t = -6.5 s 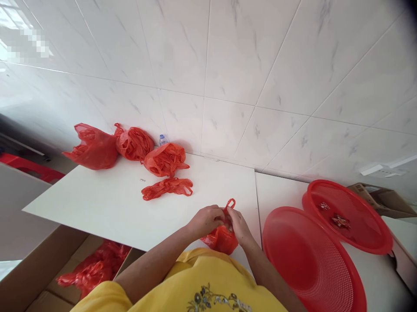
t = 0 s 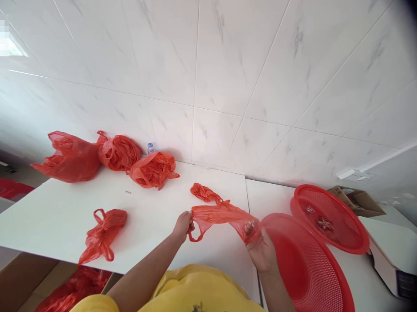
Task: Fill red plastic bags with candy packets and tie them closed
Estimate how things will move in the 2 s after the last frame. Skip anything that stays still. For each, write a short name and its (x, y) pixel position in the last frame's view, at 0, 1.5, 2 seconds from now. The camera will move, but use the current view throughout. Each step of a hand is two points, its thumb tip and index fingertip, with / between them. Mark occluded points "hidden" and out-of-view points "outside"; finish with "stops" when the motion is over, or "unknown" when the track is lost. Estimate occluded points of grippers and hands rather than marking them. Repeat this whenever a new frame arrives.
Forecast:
thin red plastic bag: (225, 218) (216, 237) (214, 241)
left hand: (194, 209)/(191, 217) (200, 240)/(206, 214) (196, 221)/(194, 221)
right hand: (261, 224)/(253, 222) (233, 227)/(233, 225) (237, 233)/(239, 226)

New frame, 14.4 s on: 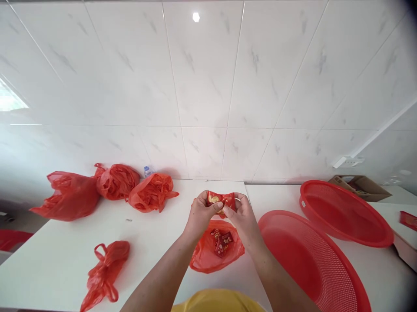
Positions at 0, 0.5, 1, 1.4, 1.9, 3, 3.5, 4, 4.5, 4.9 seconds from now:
red packet with gold heart design: (221, 201) (221, 212) (220, 215) (214, 208) (218, 209) (223, 213) (223, 215) (224, 218) (223, 210) (223, 209)
left hand: (224, 202)/(218, 204) (216, 201)/(215, 209) (215, 203)/(212, 208) (206, 199)/(202, 204) (214, 202)/(213, 198) (219, 206)/(219, 208) (228, 218)/(227, 215) (220, 208)/(220, 213) unknown
right hand: (225, 206)/(228, 199) (222, 208)/(225, 209) (228, 204)/(228, 212) (222, 211)/(218, 209) (225, 206)/(221, 205) (230, 207)/(230, 211) (230, 208)/(230, 212) (231, 207)/(231, 214) (231, 209)/(232, 217) (233, 210)/(232, 214)

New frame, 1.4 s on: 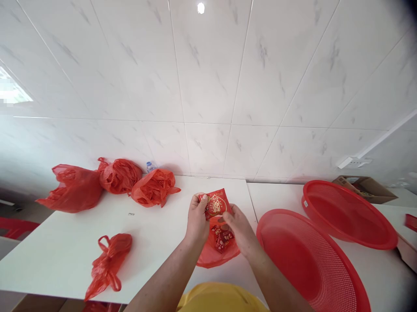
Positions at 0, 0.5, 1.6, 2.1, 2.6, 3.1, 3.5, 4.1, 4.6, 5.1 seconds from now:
red packet with gold heart design: (216, 205) (221, 206) (225, 209) (225, 212) (226, 214) (226, 207) stops
left hand: (208, 195)/(205, 200) (217, 198)/(216, 195) (222, 202)/(221, 205) (230, 214)/(230, 211) (223, 204)/(222, 209) unknown
right hand: (225, 208)/(220, 205) (227, 203)/(224, 202) (233, 204)/(232, 208) (233, 205)/(233, 209) (233, 204)/(234, 211) (234, 206)/(234, 213) (236, 207)/(234, 211) (236, 208)/(236, 216) stops

